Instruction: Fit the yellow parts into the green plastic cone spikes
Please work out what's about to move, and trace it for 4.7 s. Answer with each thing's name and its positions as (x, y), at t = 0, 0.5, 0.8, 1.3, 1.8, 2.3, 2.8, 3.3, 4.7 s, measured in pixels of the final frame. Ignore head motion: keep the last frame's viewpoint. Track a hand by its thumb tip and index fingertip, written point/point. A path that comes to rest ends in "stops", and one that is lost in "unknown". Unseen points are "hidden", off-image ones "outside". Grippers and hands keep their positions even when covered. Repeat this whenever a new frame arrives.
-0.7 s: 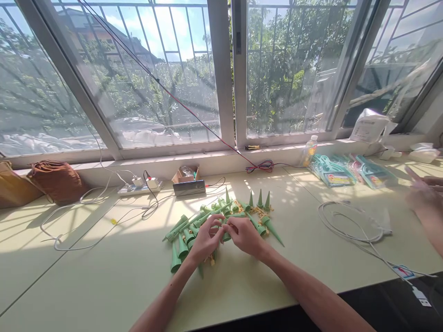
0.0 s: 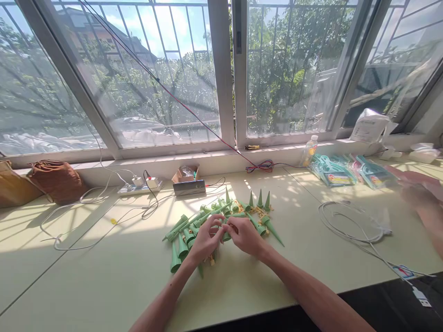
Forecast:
left hand: (227, 225)/(226, 221) (227, 225)/(226, 220) (226, 225)/(225, 218) (226, 224)/(221, 212) (226, 225)/(224, 218) (226, 225)/(223, 219) (227, 226)/(223, 221) (227, 228)/(223, 226) (216, 216)/(225, 219)

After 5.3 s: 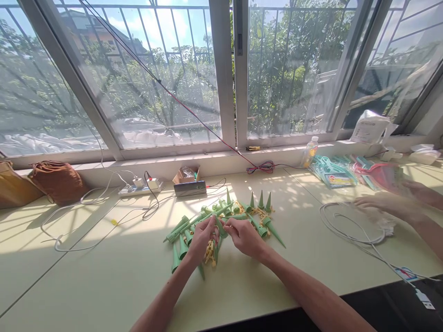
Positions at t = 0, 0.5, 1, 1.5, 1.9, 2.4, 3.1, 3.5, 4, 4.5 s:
green plastic cone spike: (220, 226) (221, 227) (222, 230) (223, 229) (223, 227) (224, 228) (226, 229) (229, 236) stops
left hand: (216, 216)/(225, 224) (219, 218)/(226, 225) (218, 218)/(228, 225) (223, 222)/(225, 225) (229, 224)/(229, 222) (230, 226)/(230, 221) (233, 231)/(232, 221) stops

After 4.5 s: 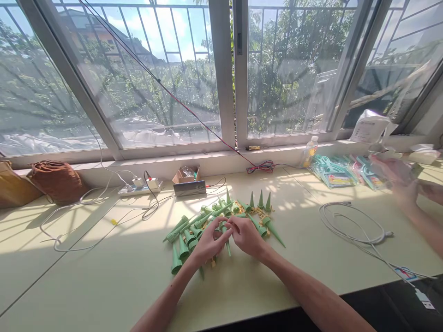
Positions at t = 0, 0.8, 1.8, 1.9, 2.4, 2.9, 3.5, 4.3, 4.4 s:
green plastic cone spike: (226, 237) (229, 235) (228, 230) (228, 230) (226, 227) (223, 225) (224, 227) (224, 216) (222, 216)
left hand: (233, 231)/(231, 222) (230, 229)/(228, 221) (231, 227)/(226, 221) (232, 227)/(227, 223) (220, 215)/(225, 226) (222, 218)/(226, 227) (224, 220)/(229, 224) (227, 227)/(220, 210) (227, 226)/(221, 211)

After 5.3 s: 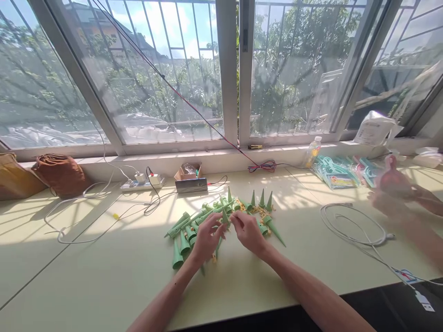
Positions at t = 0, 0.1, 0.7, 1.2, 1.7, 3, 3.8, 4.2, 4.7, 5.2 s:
green plastic cone spike: (225, 218) (225, 220) (225, 226) (227, 231) (228, 219) (229, 221) (233, 232) (229, 222) stops
left hand: (228, 224)/(229, 217) (227, 225)/(229, 219) (225, 218)/(227, 217) (230, 224)/(228, 220) (221, 215)/(221, 215) (231, 225)/(235, 222) (232, 226)/(226, 231) (231, 227)/(231, 225) (226, 216)/(231, 227) (230, 221)/(232, 225)

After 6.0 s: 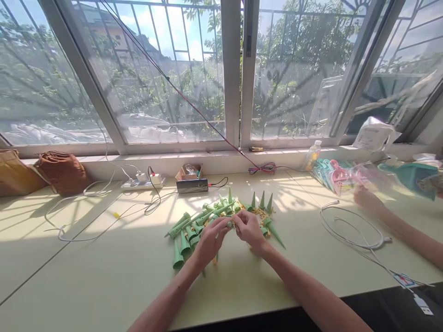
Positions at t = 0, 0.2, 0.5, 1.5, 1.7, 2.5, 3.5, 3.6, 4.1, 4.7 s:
left hand: (228, 227)/(236, 221) (230, 227)/(235, 225) (233, 228)/(234, 229) (234, 235)/(229, 239) (235, 235)/(232, 234) (225, 219)/(225, 227) (226, 220)/(225, 225) (224, 219)/(224, 223) (226, 220)/(226, 217) (233, 234)/(230, 237)
right hand: (232, 214)/(237, 223) (232, 215)/(236, 224) (232, 217)/(237, 225) (242, 207)/(243, 215) (238, 214)/(238, 217) (235, 223)/(237, 229) (237, 219)/(237, 223) (237, 217)/(236, 221) (238, 214)/(235, 217) (235, 218)/(228, 218)

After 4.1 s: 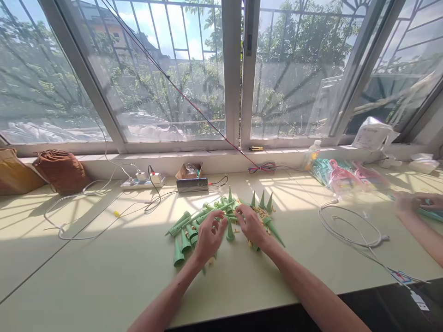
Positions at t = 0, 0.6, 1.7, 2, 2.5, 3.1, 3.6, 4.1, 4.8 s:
green plastic cone spike: (230, 231) (229, 228) (221, 218) stops
left hand: (226, 219)/(226, 216) (233, 233)/(230, 236) (227, 221)/(225, 224) stops
right hand: (238, 214)/(235, 216) (235, 218)/(228, 217) (235, 215)/(233, 217) (236, 214)/(233, 217) (232, 217)/(231, 221) (230, 221)/(227, 220) stops

